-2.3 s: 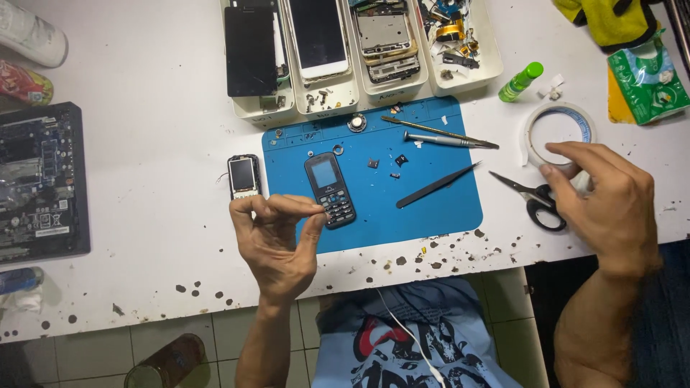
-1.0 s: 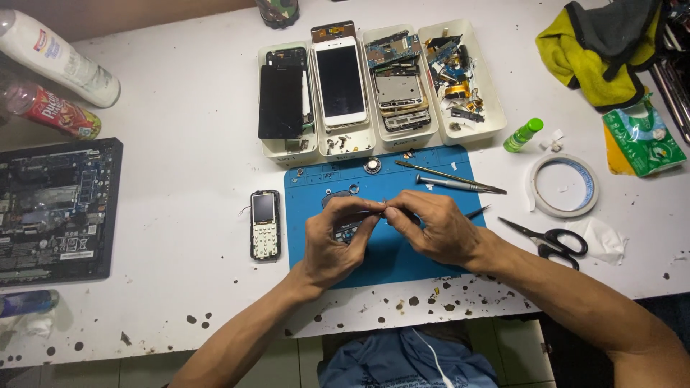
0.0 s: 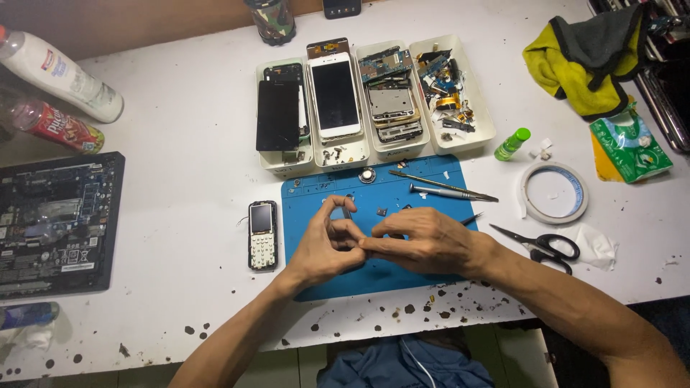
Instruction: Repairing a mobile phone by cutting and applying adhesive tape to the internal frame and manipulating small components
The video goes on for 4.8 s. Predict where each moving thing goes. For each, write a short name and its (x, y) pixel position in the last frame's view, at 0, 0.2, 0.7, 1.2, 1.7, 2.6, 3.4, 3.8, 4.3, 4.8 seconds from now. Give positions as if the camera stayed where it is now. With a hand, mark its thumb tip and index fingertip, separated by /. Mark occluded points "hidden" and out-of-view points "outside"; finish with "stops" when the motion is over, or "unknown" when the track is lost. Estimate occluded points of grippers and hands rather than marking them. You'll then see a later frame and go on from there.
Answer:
tiny phone component with white tape: (374, 238) (374, 241) (374, 248) (375, 244) (372, 243) (375, 239) (377, 251) (375, 240) stops
left hand: (362, 253)/(357, 214) (367, 252)/(360, 215) (365, 250)/(363, 217) (367, 246)/(363, 217) (367, 243)/(358, 218) (369, 239)/(367, 222) (373, 255)/(367, 220) (368, 244)/(362, 214) stops

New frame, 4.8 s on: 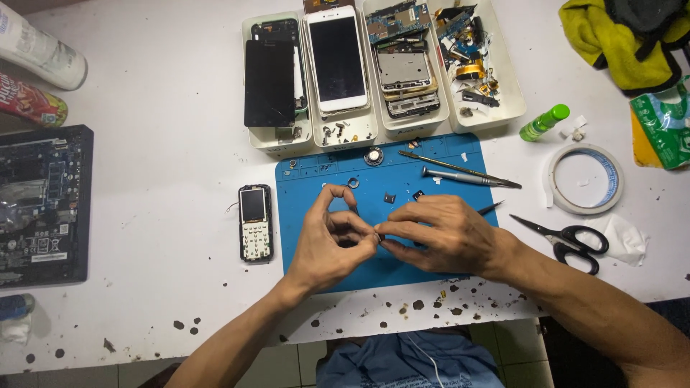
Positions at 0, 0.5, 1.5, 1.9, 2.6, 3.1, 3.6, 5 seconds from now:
black tweezers: (487, 210) (487, 210) (445, 227) (491, 175) (453, 196) (452, 204) (450, 218) (454, 225)
tiny phone component with white tape: (379, 236) (378, 232) (364, 207) (365, 206) (374, 212) (377, 215) stops
left hand: (373, 241)/(359, 207) (372, 230)/(363, 210) (360, 208)/(367, 202) (368, 215)/(370, 197) (377, 220)/(379, 206) (379, 224)/(378, 207) stops
right hand: (383, 239)/(377, 236) (380, 236)/(375, 227) (466, 233)/(455, 222) (463, 200)/(459, 183) (417, 216)/(429, 197) (412, 214)/(425, 206) (408, 219)/(420, 213) (406, 223)/(404, 225)

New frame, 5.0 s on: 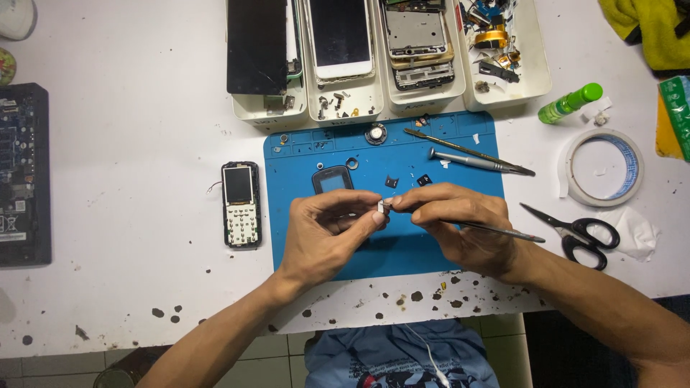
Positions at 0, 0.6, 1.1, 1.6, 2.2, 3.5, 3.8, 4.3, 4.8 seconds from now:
black tweezers: (472, 224) (489, 183) (425, 200) (431, 223) (408, 259) (412, 274) (418, 267) (419, 267) (416, 260)
tiny phone component with white tape: (382, 206) (338, 181) (380, 211) (389, 217) (387, 235) (387, 239) (391, 233) stops
left hand: (383, 215)/(382, 198) (341, 188)/(346, 171) (377, 208)/(384, 202) (385, 215)/(388, 205) (386, 237)/(378, 206) (382, 238)/(372, 215) (386, 235)/(377, 215) (390, 228)/(375, 208) (387, 225)/(386, 214)
right hand: (414, 216)/(412, 219) (433, 199)/(434, 193) (411, 214)/(401, 197) (401, 222)/(396, 215) (401, 236)/(386, 231) (400, 242)/(386, 236) (400, 239)/(389, 231) stops

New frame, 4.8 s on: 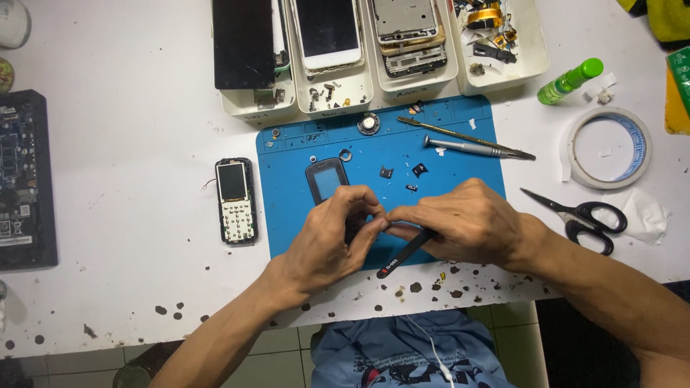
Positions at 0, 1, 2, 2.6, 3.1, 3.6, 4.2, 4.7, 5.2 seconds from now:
black tweezers: (410, 250) (417, 247) (470, 196) (464, 209) (469, 215) (470, 215) (470, 215) (479, 195) (490, 153)
tiny phone component with white tape: (387, 221) (383, 206) (380, 200) (378, 201) (379, 202) (379, 204) (379, 204) (365, 201) (350, 196)
left hand: (381, 216)/(378, 205) (381, 206)/(381, 198) (378, 205)/(376, 195) (378, 206)/(373, 194) (379, 207)/(373, 196) (378, 210)/(373, 198) (379, 210)/(374, 198) (366, 203)/(362, 184) (346, 197)/(320, 179)
right hand: (394, 226)/(385, 220) (399, 222)/(390, 212) (408, 199)/(408, 192) (403, 207)/(398, 200) (403, 209)/(398, 208) (408, 210)/(402, 213) (405, 213)/(399, 210) (418, 195)/(413, 192) (440, 171)/(418, 180)

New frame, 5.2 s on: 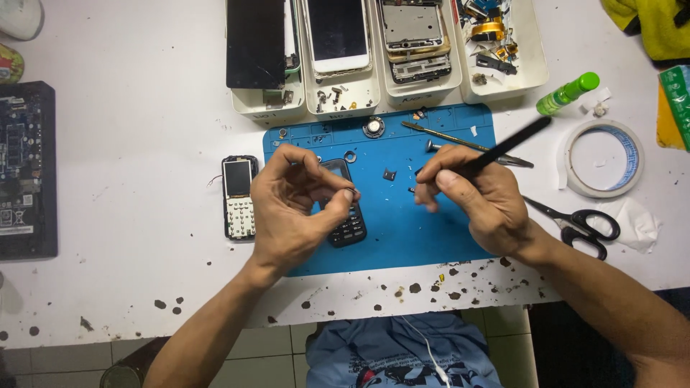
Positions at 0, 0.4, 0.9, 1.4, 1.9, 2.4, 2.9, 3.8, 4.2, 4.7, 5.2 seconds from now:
black tweezers: (492, 155) (465, 180) (440, 185) (445, 189) (456, 160) (445, 175) (468, 167) (492, 183) (476, 204) stops
tiny phone component with white tape: (355, 193) (387, 194) (409, 182) (411, 184) (409, 178) (399, 178) (391, 181) (389, 183) stops
left hand: (351, 194)/(326, 175) (381, 193)/(384, 175) (400, 186)/(419, 174) (404, 181)/(410, 161) (406, 179)/(404, 148) (386, 169)/(398, 150) (388, 185)/(395, 177) (392, 194)/(389, 174) (393, 194)/(388, 174) (390, 196)/(391, 179) (391, 196)/(392, 179)
right hand: (443, 172)/(421, 180) (413, 200)/(410, 193) (412, 185)/(409, 190) (412, 184)/(405, 190) (412, 168)/(405, 177) (409, 174)/(399, 178) (436, 171)/(408, 186) (423, 191)/(429, 182) (408, 199)/(417, 194) stops

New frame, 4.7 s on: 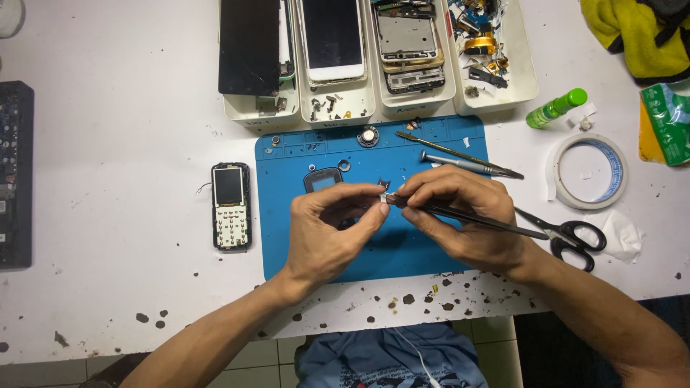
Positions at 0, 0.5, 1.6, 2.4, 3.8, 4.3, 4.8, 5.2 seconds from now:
black tweezers: (470, 218) (469, 219) (469, 220) (466, 212) (477, 214) (481, 213) (486, 204) (481, 207)
right hand: (405, 210)/(411, 206) (405, 209)/(411, 204) (406, 210)/(409, 211) (412, 212)/(415, 212) (410, 212)/(416, 214) (411, 212)/(418, 215) (418, 207)/(425, 207) (415, 213)/(420, 213)

